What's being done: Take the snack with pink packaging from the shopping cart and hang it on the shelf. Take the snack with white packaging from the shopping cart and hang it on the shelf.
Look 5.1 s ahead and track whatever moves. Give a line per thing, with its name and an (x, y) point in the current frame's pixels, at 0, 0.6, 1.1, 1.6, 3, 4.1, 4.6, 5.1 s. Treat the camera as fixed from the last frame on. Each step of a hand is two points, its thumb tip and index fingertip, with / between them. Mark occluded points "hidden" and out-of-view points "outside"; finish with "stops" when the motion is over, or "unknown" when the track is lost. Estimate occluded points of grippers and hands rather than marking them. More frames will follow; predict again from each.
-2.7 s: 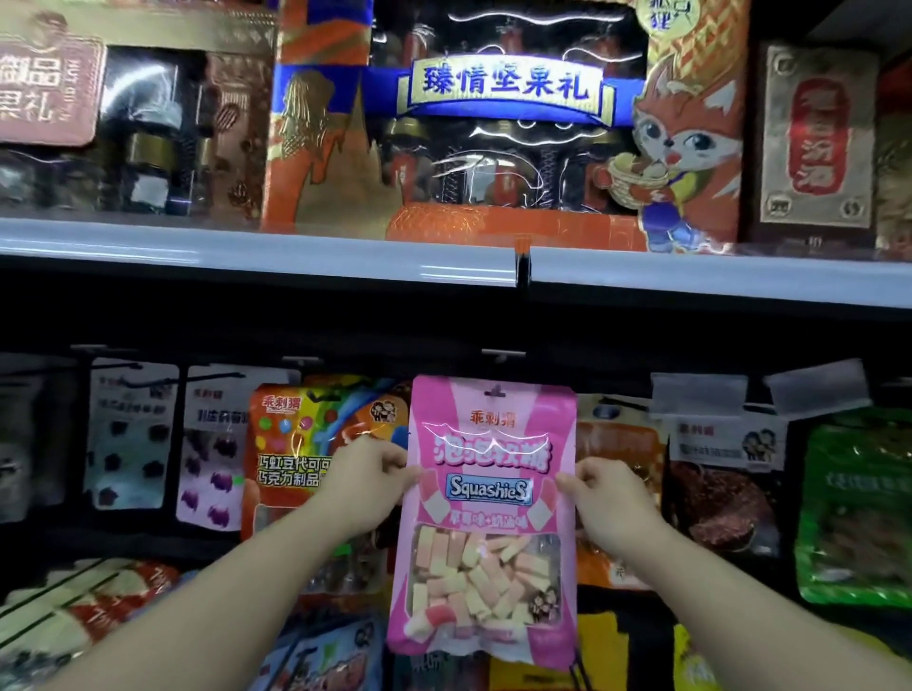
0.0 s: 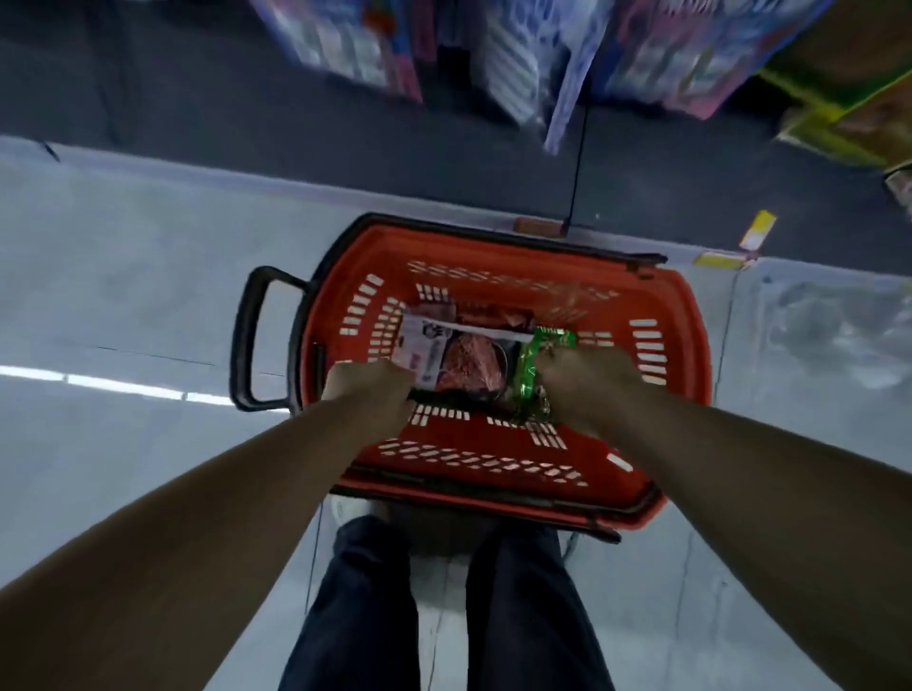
left hand: (423, 382)/(410, 378) (459, 339)/(443, 341) (435, 360)/(434, 355) (425, 369)/(426, 358) unknown
right hand: (559, 377)/(536, 354) (491, 337)/(478, 321) (479, 343)/(480, 336) (486, 325)/(485, 326) unknown

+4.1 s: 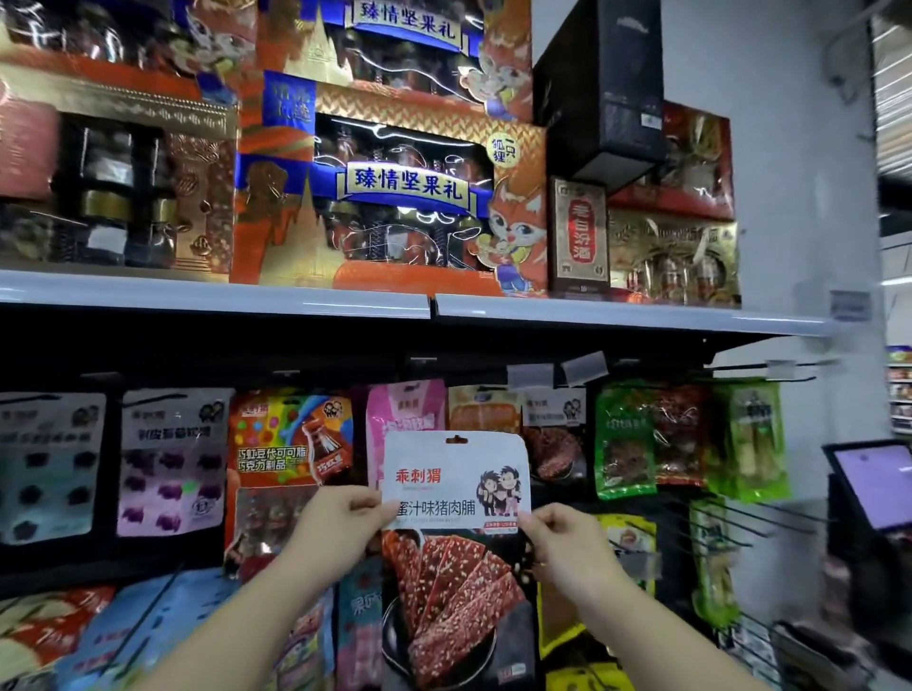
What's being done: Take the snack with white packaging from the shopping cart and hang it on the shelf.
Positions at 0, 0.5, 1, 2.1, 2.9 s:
white pork jerky packet: (457, 558) (605, 494) (638, 448) (581, 442) (583, 436)
left hand: (400, 501)/(405, 516) (554, 458)/(562, 465) (595, 413)/(601, 421) (550, 418)/(539, 429) (443, 451)/(427, 469)
right hand: (519, 510)/(524, 543) (637, 460)/(647, 482) (663, 415)/(660, 429) (608, 424)/(611, 437) (581, 447)/(581, 444)

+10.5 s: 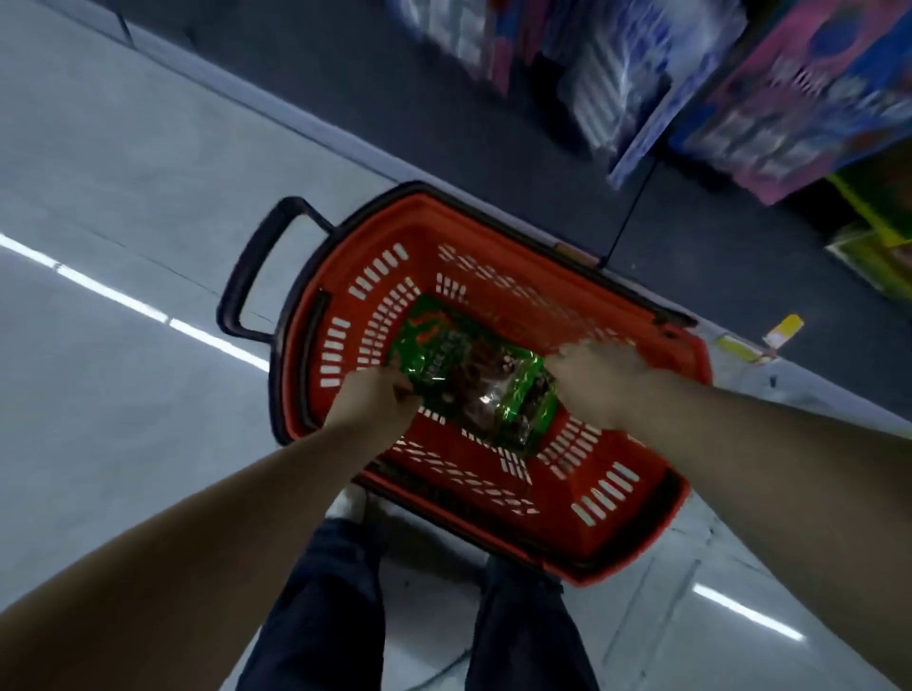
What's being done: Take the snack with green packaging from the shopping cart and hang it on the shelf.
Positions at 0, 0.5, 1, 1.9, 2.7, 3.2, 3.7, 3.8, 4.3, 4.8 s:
left hand: (415, 392)/(418, 404) (438, 384)/(440, 384) (420, 379)/(428, 382) (422, 358)/(421, 352) unknown
right hand: (562, 375)/(552, 362) (492, 343)/(487, 329) (471, 328)/(480, 318) (529, 366)/(537, 373) unknown

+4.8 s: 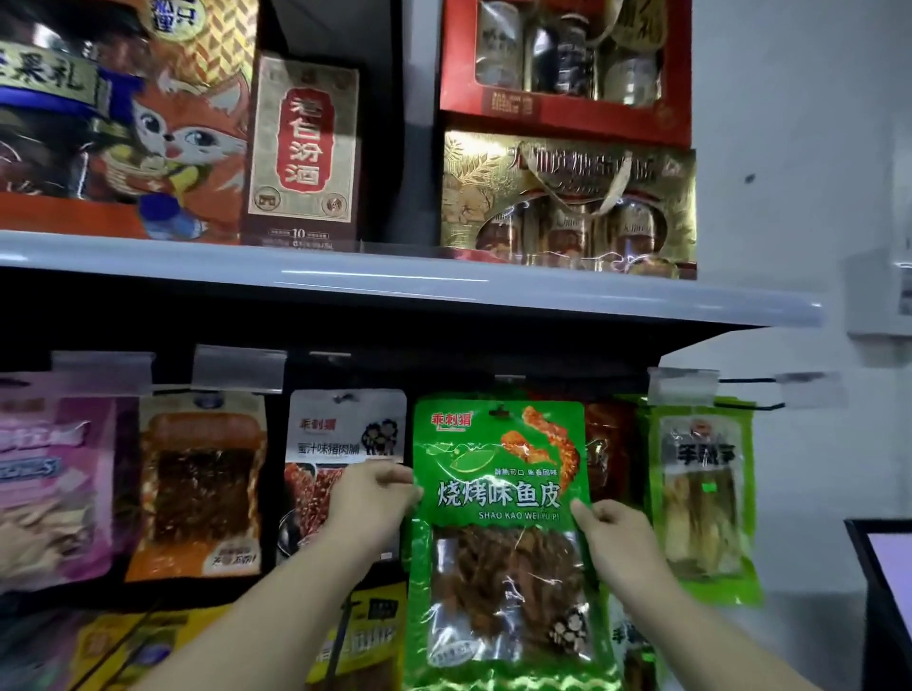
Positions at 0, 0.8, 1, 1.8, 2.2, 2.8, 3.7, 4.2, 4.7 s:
green fish skin snack packet: (506, 549) (496, 491) (489, 482) (360, 529) stops
left hand: (421, 494)/(421, 479) (423, 462)/(419, 455) (420, 462)/(417, 455) outside unknown
right hand: (574, 498)/(582, 540) (539, 469)/(548, 495) (533, 465)/(542, 492) outside/(223, 659) outside unknown

